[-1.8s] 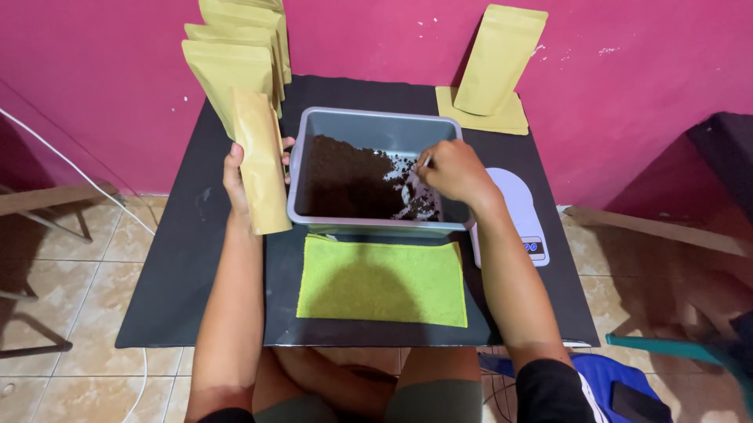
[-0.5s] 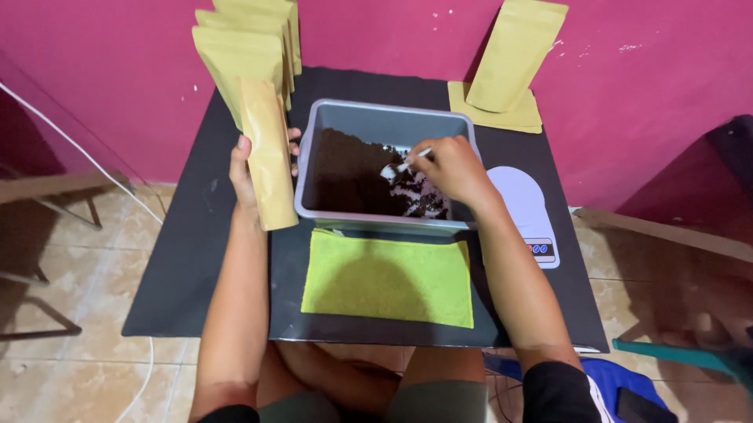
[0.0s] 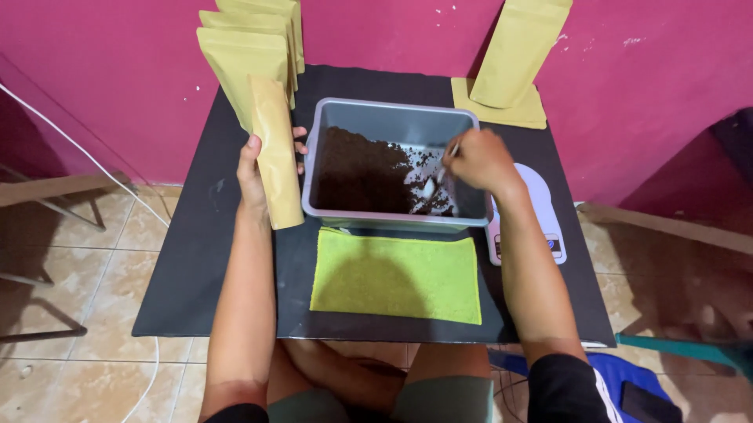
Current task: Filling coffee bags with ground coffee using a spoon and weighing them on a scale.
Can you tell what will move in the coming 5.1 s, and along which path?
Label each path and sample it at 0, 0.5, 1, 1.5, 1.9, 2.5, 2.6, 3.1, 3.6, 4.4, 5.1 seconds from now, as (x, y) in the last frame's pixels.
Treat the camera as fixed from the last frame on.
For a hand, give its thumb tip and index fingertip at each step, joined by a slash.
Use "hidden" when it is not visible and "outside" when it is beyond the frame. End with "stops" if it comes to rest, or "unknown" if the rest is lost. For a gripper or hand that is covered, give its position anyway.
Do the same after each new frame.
white plastic spoon: (440, 173) (425, 157) (423, 170) (439, 168) (409, 170) (404, 170) (408, 163) (410, 159) (407, 166) (420, 182) (409, 162)
right hand: (444, 162)/(444, 163) (424, 156)/(422, 158) (428, 164)/(425, 167) (437, 164)/(440, 170) (411, 169)/(408, 175) (412, 160)/(405, 168) (415, 155)/(409, 160) (416, 159)/(414, 160) (410, 164)/(405, 166) (418, 184)/(418, 191) (414, 161)/(409, 163)

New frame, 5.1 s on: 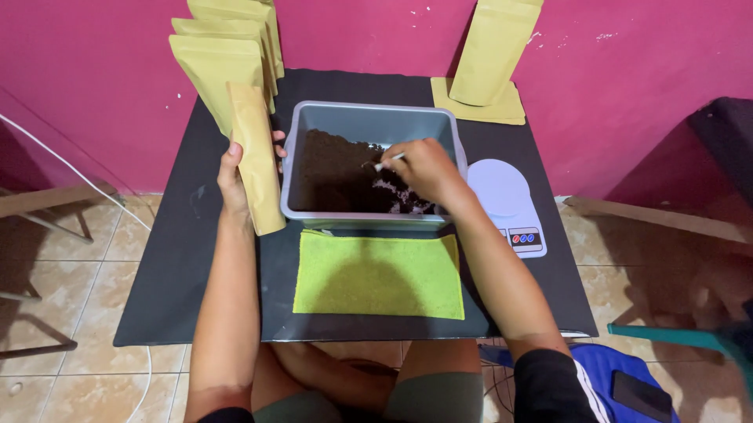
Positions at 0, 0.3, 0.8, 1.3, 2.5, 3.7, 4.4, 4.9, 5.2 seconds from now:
white plastic spoon: (385, 163) (403, 182) (410, 151) (415, 168) (417, 166) stops
right hand: (389, 162)/(385, 165) (404, 175)/(402, 180) (413, 152)/(410, 152) (417, 164)/(413, 166) (428, 159)/(422, 161) (442, 162)/(429, 159) (440, 152)/(430, 153) stops

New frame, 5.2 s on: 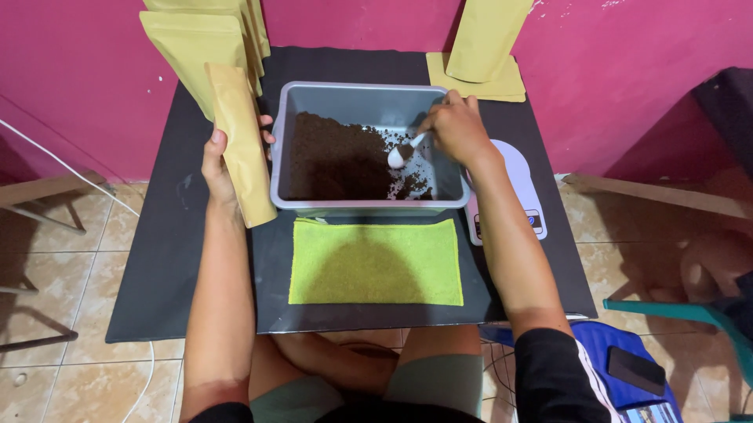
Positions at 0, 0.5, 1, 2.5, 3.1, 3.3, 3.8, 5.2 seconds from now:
kraft paper coffee pouch: (241, 146) (241, 145) (240, 149) (240, 148) (239, 146) (235, 146) (179, 236) (202, 286)
white plastic spoon: (412, 145) (412, 147) (415, 131) (404, 176) (377, 137) (406, 167) (381, 137) (369, 177)
left hand: (214, 133)/(231, 99) (215, 133)/(232, 100) (212, 133)/(235, 103) (212, 134)/(225, 98) (210, 133)/(221, 99) (206, 131)/(216, 97) (150, 253)/(170, 185) (138, 272)/(188, 239)
right hand: (437, 135)/(423, 136) (436, 138)/(426, 135) (433, 128)/(430, 127) (420, 169)/(416, 169) (392, 136)/(392, 148) (418, 160)/(415, 159) (401, 142)/(395, 139) (387, 172)/(386, 169)

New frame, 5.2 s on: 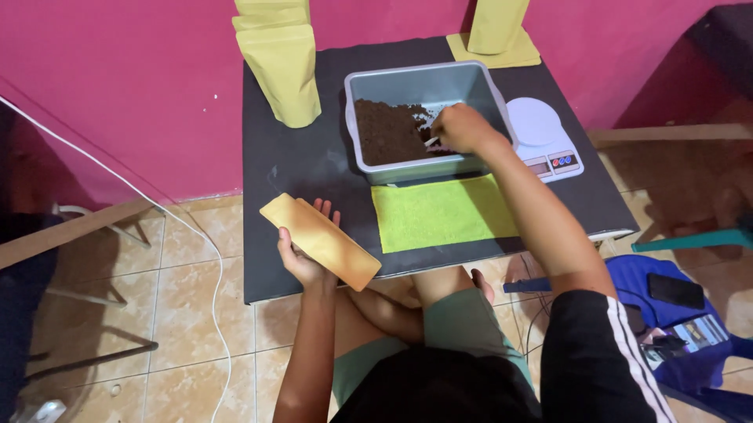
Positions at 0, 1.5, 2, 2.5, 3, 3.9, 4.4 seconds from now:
kraft paper coffee pouch: (321, 241) (327, 256) (332, 251) (359, 229) (436, 177) (454, 153) (460, 153)
white plastic spoon: (432, 141) (449, 118) (476, 108) (451, 125) (463, 96) (500, 57) (487, 84)
left hand: (277, 230)/(302, 206) (265, 248)/(288, 209) (275, 241)/(293, 207) (356, 223)/(295, 178) (479, 167)/(420, 110) (484, 146)/(450, 105) (490, 145)/(449, 107)
right hand: (447, 133)/(445, 131) (463, 116)/(455, 118) (486, 96)/(485, 100) (456, 121)/(450, 116) (471, 84)/(465, 90) (524, 29)/(514, 37) (498, 79)/(490, 81)

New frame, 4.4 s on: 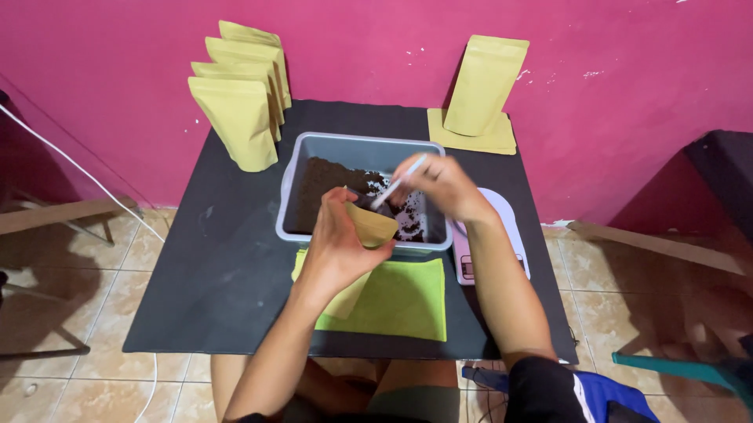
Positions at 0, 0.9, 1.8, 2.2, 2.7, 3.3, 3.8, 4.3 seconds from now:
kraft paper coffee pouch: (358, 249) (338, 252) (302, 253) (304, 252) (336, 251) (339, 247) stops
white plastic spoon: (397, 184) (413, 161) (410, 184) (371, 206) (404, 172) (417, 160) (401, 170) (367, 218)
left hand: (391, 246)/(355, 199) (373, 249)/(326, 216) (334, 254)/(279, 235) (342, 249)/(290, 226) (376, 242)/(343, 213) (378, 242)/(353, 217) (378, 242)/(352, 216) (384, 245)/(349, 222)
right hand: (409, 182)/(400, 182) (432, 148)/(429, 146) (407, 183)/(403, 182) (375, 203)/(368, 203) (423, 157)/(417, 158) (442, 143)/(436, 144) (422, 153)/(417, 153) (387, 217)/(375, 215)

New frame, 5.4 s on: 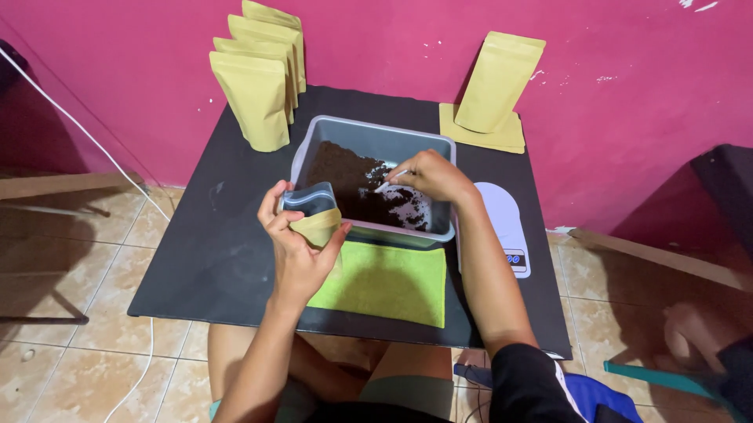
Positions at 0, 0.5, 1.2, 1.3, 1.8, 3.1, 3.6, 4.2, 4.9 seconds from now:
white plastic spoon: (389, 182) (393, 178) (385, 183) (391, 180) (430, 164) (428, 178) (395, 182) (416, 164) (405, 189)
right hand: (395, 180)/(386, 177) (402, 173)/(398, 173) (393, 180)/(386, 181) (404, 174)/(398, 174) (434, 163)/(431, 162) (422, 178)/(422, 184) (408, 170)/(403, 175) (411, 167)/(407, 173) (411, 187)/(405, 191)

